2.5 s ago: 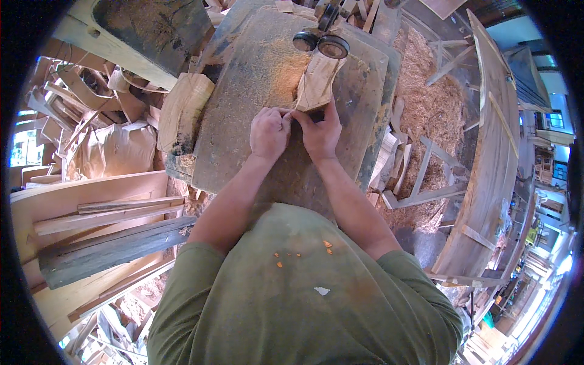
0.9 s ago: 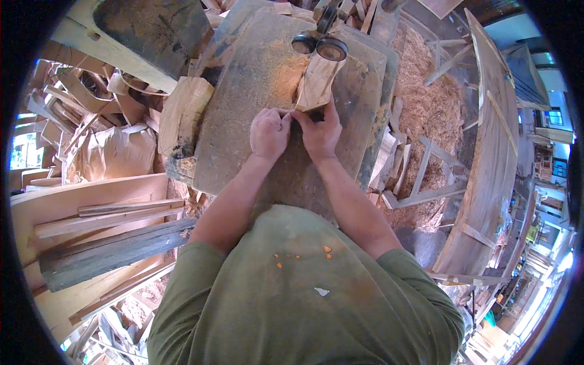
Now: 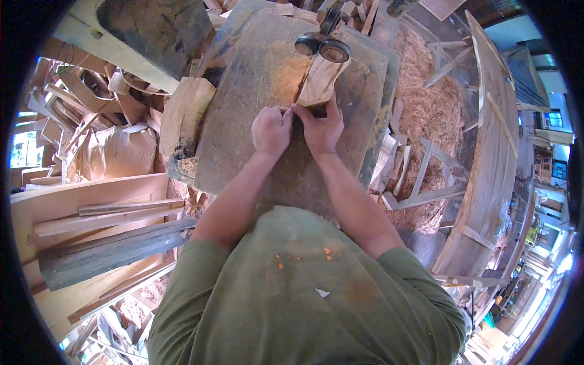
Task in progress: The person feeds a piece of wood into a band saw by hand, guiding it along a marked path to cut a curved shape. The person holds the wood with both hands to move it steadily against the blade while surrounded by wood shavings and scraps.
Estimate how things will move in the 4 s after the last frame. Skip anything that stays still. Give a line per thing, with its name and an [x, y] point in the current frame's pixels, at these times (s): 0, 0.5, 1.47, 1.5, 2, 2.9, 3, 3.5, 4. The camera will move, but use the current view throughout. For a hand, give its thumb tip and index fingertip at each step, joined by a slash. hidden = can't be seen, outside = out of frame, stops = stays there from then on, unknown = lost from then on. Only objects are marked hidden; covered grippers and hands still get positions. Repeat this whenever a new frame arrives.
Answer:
curved pale wood block: [320, 78] [320, 81] [319, 83] [319, 83] [320, 81] [329, 96] [326, 100] stops
small thin wooden stick: [286, 108] [286, 110] [285, 110] [285, 110] [286, 107] [298, 131] hidden hidden hidden
left hand: [290, 112]/[287, 112] [290, 114]/[287, 110] [288, 113]/[287, 111] [289, 112]/[288, 112] [290, 111]/[289, 109] [301, 139]/[304, 130] [292, 122]/[290, 116] [288, 103]/[282, 103] [182, 205]/[173, 207]
right hand: [294, 108]/[327, 88] [295, 115]/[325, 92] [294, 113]/[325, 92] [294, 113]/[326, 92] [294, 113]/[326, 89] [320, 131]/[338, 120] [317, 138]/[334, 127] [315, 134]/[329, 122] [359, 101]/[357, 94]

